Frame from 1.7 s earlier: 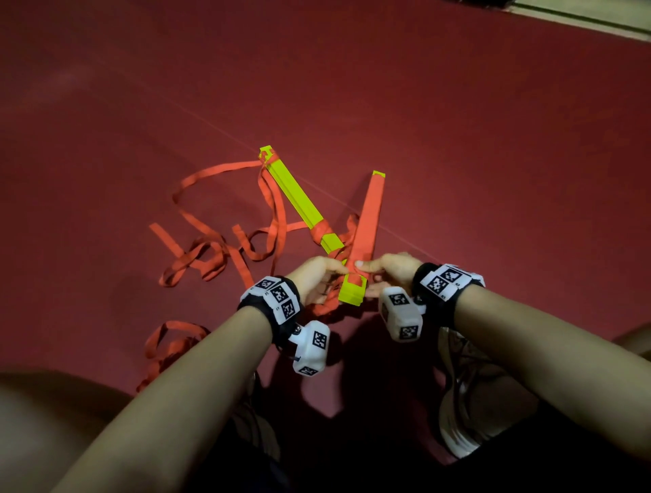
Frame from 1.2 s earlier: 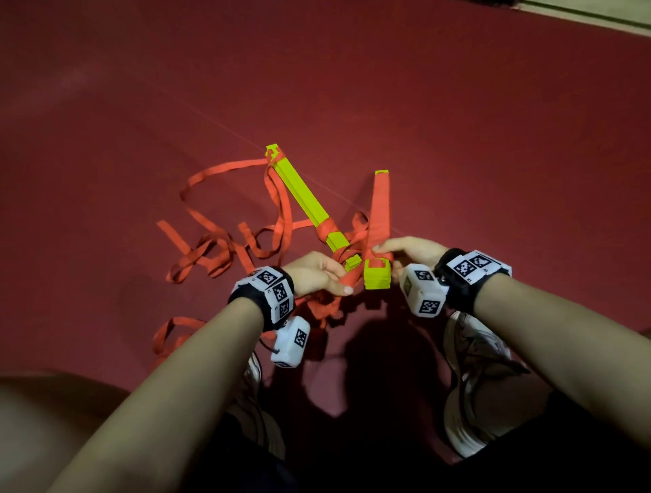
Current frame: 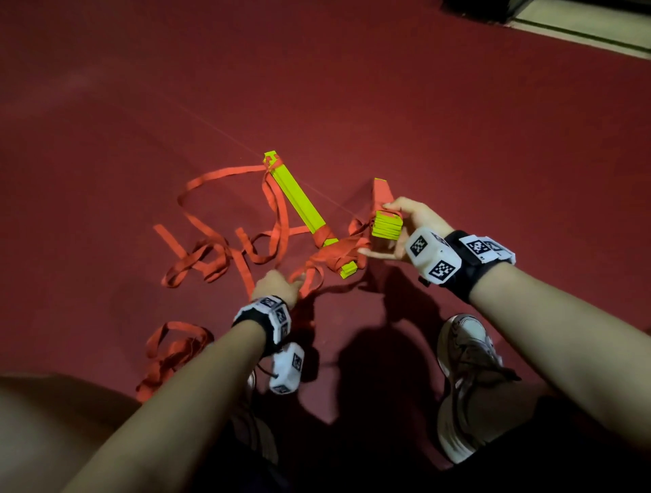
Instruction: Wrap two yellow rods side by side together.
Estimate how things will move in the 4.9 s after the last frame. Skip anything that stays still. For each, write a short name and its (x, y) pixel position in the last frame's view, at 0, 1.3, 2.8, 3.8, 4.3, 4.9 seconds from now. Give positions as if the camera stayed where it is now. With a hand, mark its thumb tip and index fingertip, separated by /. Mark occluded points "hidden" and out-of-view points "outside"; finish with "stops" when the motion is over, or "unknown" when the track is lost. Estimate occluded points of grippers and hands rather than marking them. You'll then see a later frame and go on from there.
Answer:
yellow rod bundle wrapped in orange strap: (384, 206) (383, 215) (387, 210) (374, 214) stops
long orange strap: (310, 272) (357, 270) (319, 284) (342, 268) (343, 271) (338, 279)
left hand: (308, 278)/(288, 288) (362, 269)/(358, 265) (325, 285)/(322, 257) (357, 248)/(347, 232) (350, 245)/(346, 240) (375, 265)/(349, 259)
right hand: (379, 213)/(380, 217) (385, 220)/(380, 228) (385, 212)/(385, 226) (367, 212)/(363, 225) (365, 215)/(360, 230) (368, 214)/(376, 231)

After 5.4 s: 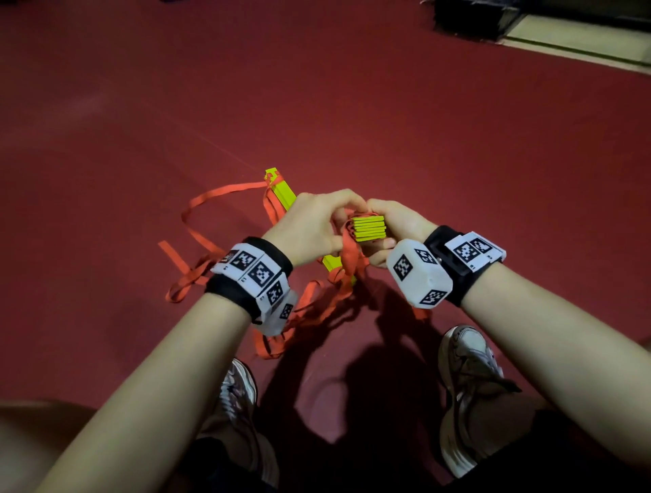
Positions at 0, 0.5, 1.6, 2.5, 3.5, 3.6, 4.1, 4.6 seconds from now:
yellow rod bundle wrapped in orange strap: (367, 228) (363, 206) (345, 165) (325, 173) (324, 175) (324, 175) (310, 177) (323, 190)
long orange strap: (348, 266) (351, 250) (341, 197) (347, 229) (370, 189) (371, 185) (409, 169) (354, 212)
left hand: (350, 243)/(366, 213) (343, 209)/(355, 186) (337, 134)/(327, 106) (323, 119)/(315, 110) (324, 126)/(314, 106) (320, 125)/(313, 106) (284, 112)/(305, 124) (312, 117)/(340, 129)
right hand: (357, 218)/(361, 224) (364, 170)/(364, 214) (358, 132)/(365, 150) (356, 125)/(356, 120) (376, 96)/(366, 107) (388, 110)/(364, 109) (428, 118)/(412, 115) (309, 149)/(337, 129)

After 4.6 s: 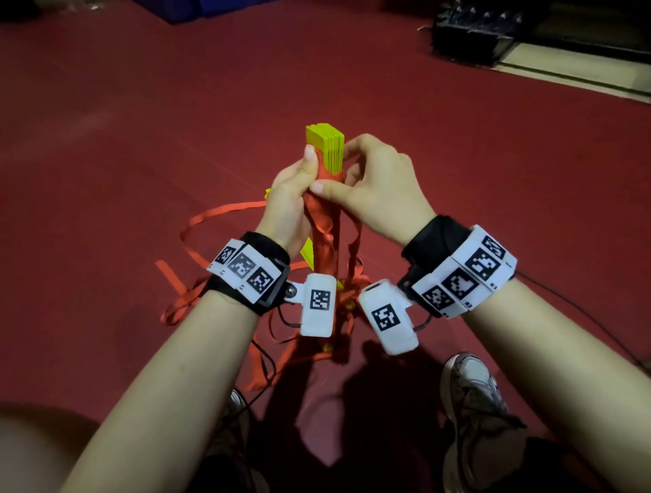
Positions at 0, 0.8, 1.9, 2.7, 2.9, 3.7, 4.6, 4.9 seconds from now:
yellow rod bundle wrapped in orange strap: (324, 222) (315, 230) (315, 236) (307, 232) (307, 237) (314, 237) (286, 227) (278, 211)
long orange strap: (355, 244) (379, 255) (366, 257) (368, 258) (378, 257) (366, 267) (323, 270) (326, 226)
left hand: (314, 151)/(342, 161) (302, 150)/(338, 182) (321, 187)/(315, 179) (307, 174)/(325, 195) (289, 160)/(328, 202) (314, 170)/(311, 185) (280, 127)/(275, 141) (285, 120)/(271, 130)
right hand: (310, 183)/(339, 163) (318, 200)/(343, 187) (326, 189)/(327, 175) (320, 187)/(340, 185) (319, 191)/(344, 189) (321, 178)/(334, 185) (383, 153)/(374, 147) (321, 240)/(328, 244)

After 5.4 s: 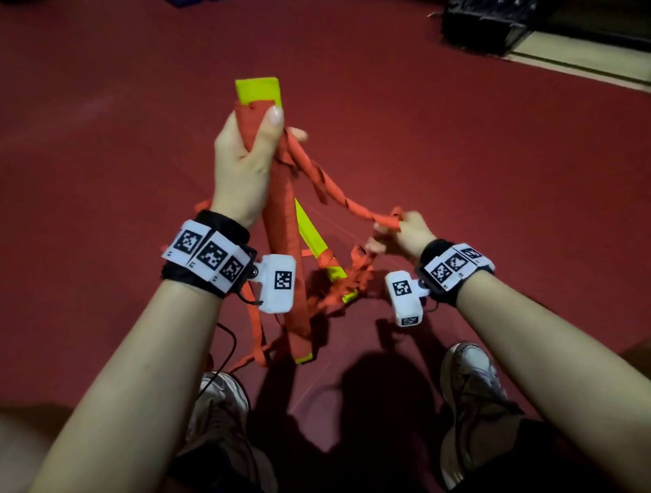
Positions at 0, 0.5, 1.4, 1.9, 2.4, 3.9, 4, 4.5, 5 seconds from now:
yellow rod bundle wrapped in orange strap: (279, 208) (324, 251) (300, 230) (312, 241) (304, 205) (319, 247) stops
long orange strap: (371, 219) (364, 221) (361, 217) (397, 201) (378, 237) (354, 275) (355, 276) (360, 281) (363, 278)
left hand: (279, 110)/(278, 122) (346, 161)/(356, 167) (303, 116)/(326, 145) (328, 148)/(345, 171) (289, 77)/(325, 113) (329, 159)/(335, 165) (330, 158)/(334, 163) (335, 159)/(339, 169) (327, 160)/(336, 174)
right hand: (377, 225)/(378, 221) (368, 153)/(360, 115) (390, 204)/(382, 205) (376, 155)/(370, 116) (356, 282)/(357, 277) (325, 186)/(323, 161) (339, 183)/(331, 161) (375, 175)/(350, 181) (363, 170)/(359, 179)

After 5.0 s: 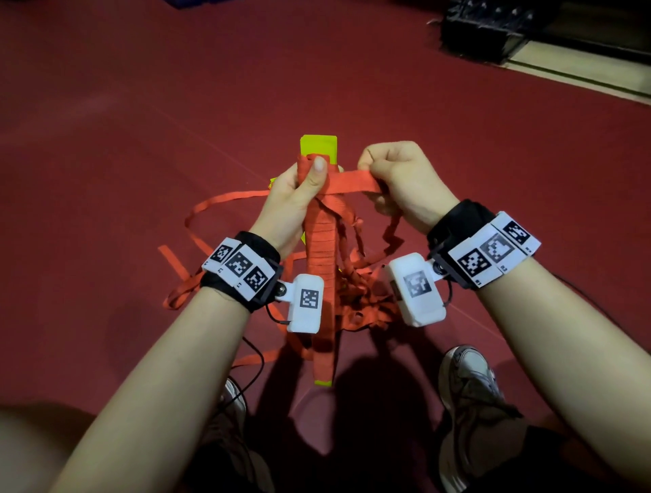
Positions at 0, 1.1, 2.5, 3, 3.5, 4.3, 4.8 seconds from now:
yellow rod bundle wrapped in orange strap: (321, 252) (304, 260) (320, 253) (306, 249) (311, 256) (306, 249) (302, 251)
long orange strap: (366, 280) (362, 280) (360, 289) (364, 292) (357, 294) (356, 294) (348, 292)
left hand: (333, 161)/(340, 176) (298, 152)/(335, 210) (349, 171)/(346, 173) (343, 170)/(332, 179) (340, 233)/(364, 204) (288, 147)/(342, 196) (298, 147)/(343, 204)
right hand: (367, 172)/(363, 181) (309, 203)/(338, 211) (382, 187)/(369, 187) (356, 177)/(355, 187) (338, 201)/(321, 194) (367, 182)/(352, 181) (367, 187)/(342, 177)

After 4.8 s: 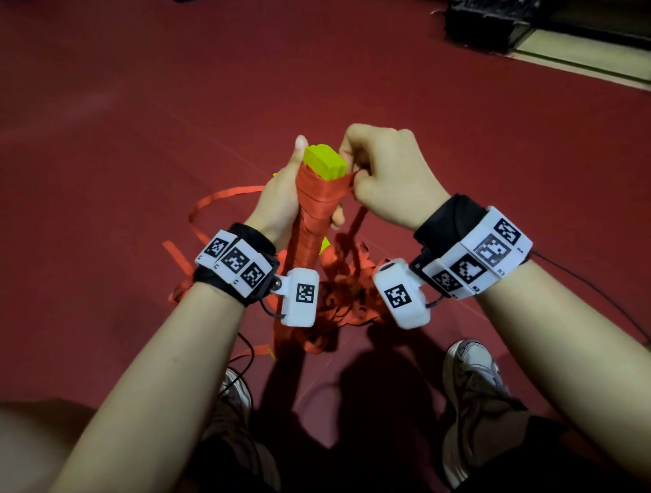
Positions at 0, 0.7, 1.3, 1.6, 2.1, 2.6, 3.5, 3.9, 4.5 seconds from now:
yellow rod bundle wrapped in orange strap: (305, 244) (321, 245) (302, 240) (292, 237) (283, 240) (302, 253) (294, 268) (306, 268) (298, 270)
long orange strap: (351, 285) (358, 282) (346, 289) (351, 290) (365, 288) (349, 292) (364, 288) (355, 293) (356, 291)
left hand: (300, 139)/(345, 197) (292, 157)/(307, 175) (311, 166)/(311, 162) (299, 150)/(303, 162) (253, 128)/(276, 150) (303, 140)/(303, 168) (283, 147)/(298, 172) (299, 151)/(315, 183) (277, 143)/(326, 188)
right hand: (369, 179)/(344, 170) (341, 187)/(340, 187) (352, 189)/(339, 174) (368, 179)/(341, 180) (464, 120)/(443, 86) (325, 178)/(324, 160) (370, 150)/(391, 175) (340, 186)/(325, 179) (316, 191)/(333, 194)

